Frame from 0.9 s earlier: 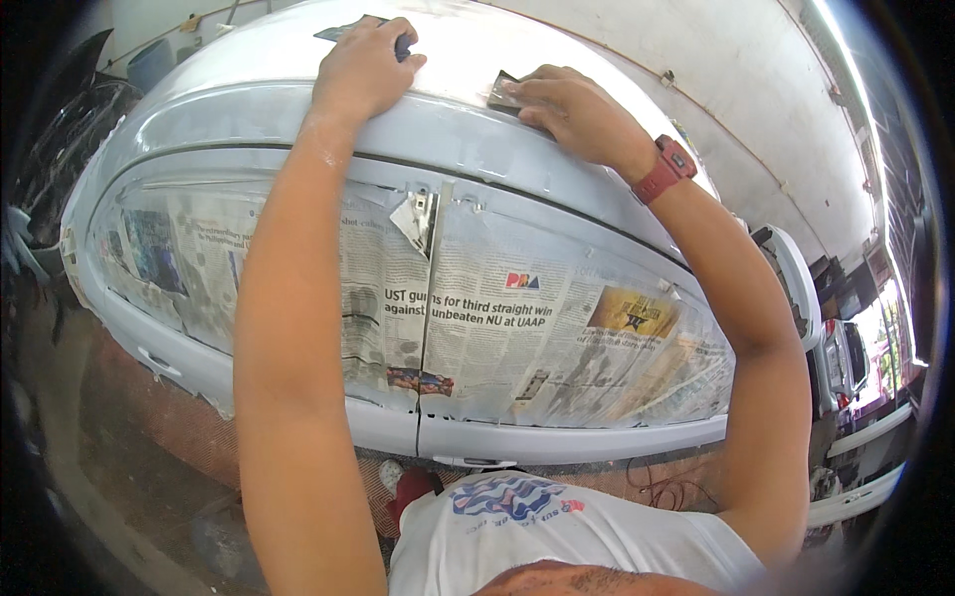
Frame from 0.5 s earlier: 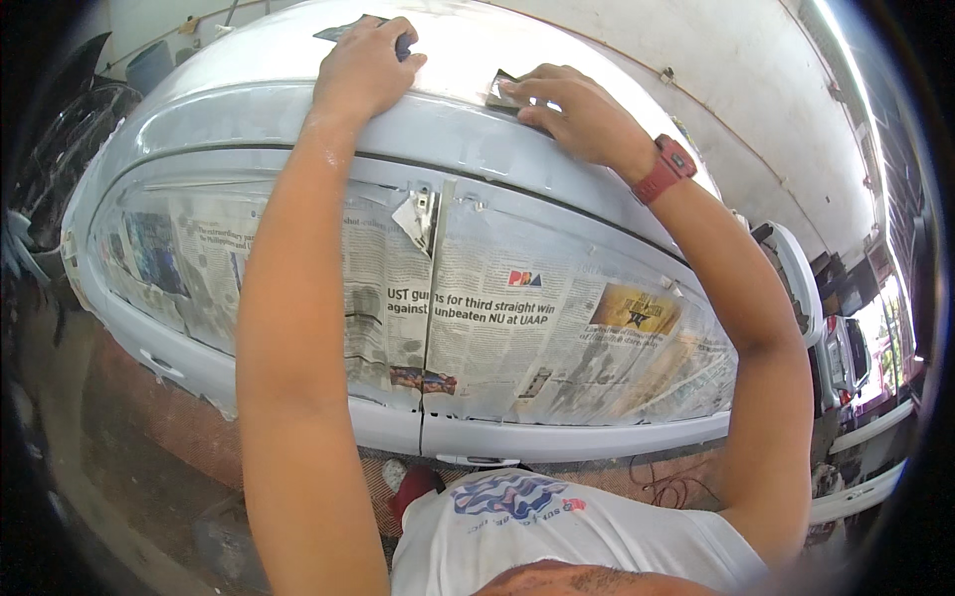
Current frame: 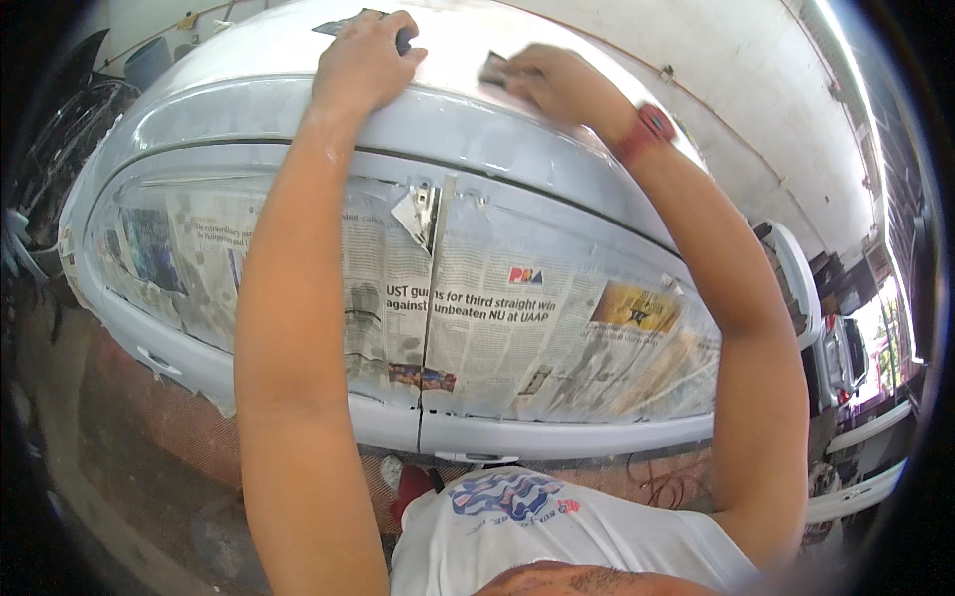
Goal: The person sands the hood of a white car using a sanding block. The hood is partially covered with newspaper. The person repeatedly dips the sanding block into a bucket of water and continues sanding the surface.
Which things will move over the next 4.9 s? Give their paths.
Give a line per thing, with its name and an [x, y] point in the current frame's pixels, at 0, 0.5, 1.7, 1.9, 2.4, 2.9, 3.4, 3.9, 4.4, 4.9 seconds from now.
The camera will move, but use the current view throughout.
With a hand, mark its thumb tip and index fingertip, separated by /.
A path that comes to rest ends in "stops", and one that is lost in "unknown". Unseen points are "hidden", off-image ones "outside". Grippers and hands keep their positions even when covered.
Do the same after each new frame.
sandpaper-wrapped sanding block: [498, 73] [482, 58] [572, 99] [548, 83] [572, 115] [581, 112] [534, 77] [555, 74] [544, 78] [501, 89]
small dark blue sanding pad: [401, 39] [404, 40] [396, 38] [382, 42] [376, 44] [399, 41] [396, 42] [392, 40] [393, 42] [382, 43]
left hand: [418, 50]/[403, 32] [423, 49]/[411, 28] [415, 48]/[404, 30] [404, 52]/[392, 34] [398, 54]/[386, 37] [418, 53]/[404, 36] [413, 52]/[403, 34] [415, 51]/[403, 34] [414, 52]/[399, 36] [404, 53]/[393, 34]
right hand: [505, 79]/[499, 62] [491, 68]/[483, 53] [587, 120]/[571, 95] [560, 99]/[549, 78] [585, 132]/[569, 109] [599, 132]/[579, 104] [547, 94]/[531, 72] [568, 91]/[557, 72] [558, 95]/[546, 78] [520, 108]/[500, 86]

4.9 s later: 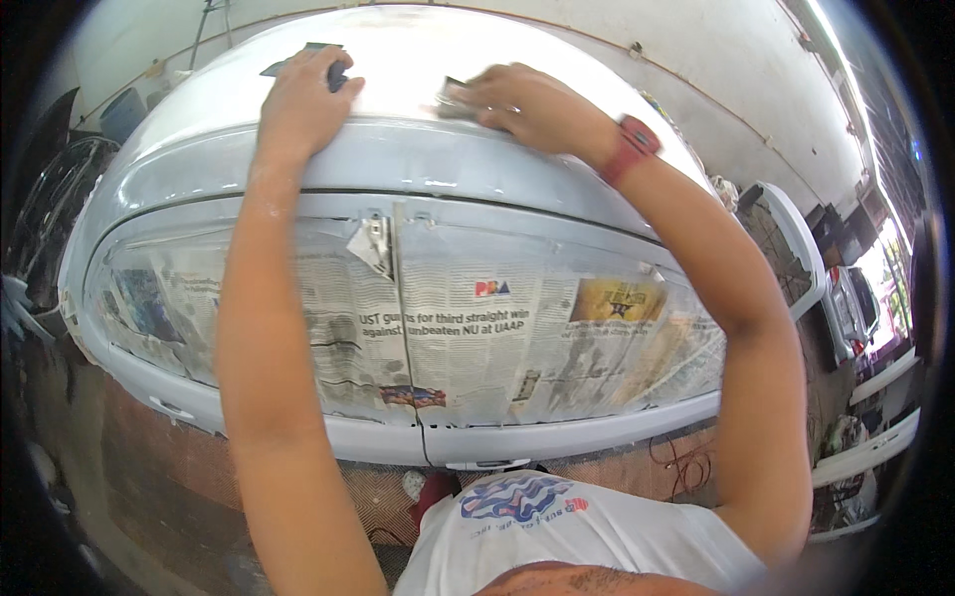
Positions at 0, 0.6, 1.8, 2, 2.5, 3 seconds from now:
sandpaper-wrapped sanding block: [458, 100] [421, 80] [474, 102] [412, 81] [422, 78] [489, 72]
small dark blue sanding pad: [334, 73] [346, 70] [360, 66] [356, 66] [332, 52] [511, 7]
left hand: [356, 79]/[344, 61] [363, 79]/[349, 62] [372, 76]/[356, 58] [379, 75]/[365, 58] [359, 50]/[343, 43] [495, 94]/[492, 48]
right hand: [480, 116]/[457, 97] [443, 97]/[423, 81] [490, 123]/[464, 99] [428, 97]/[408, 78] [423, 76]/[425, 46] outside

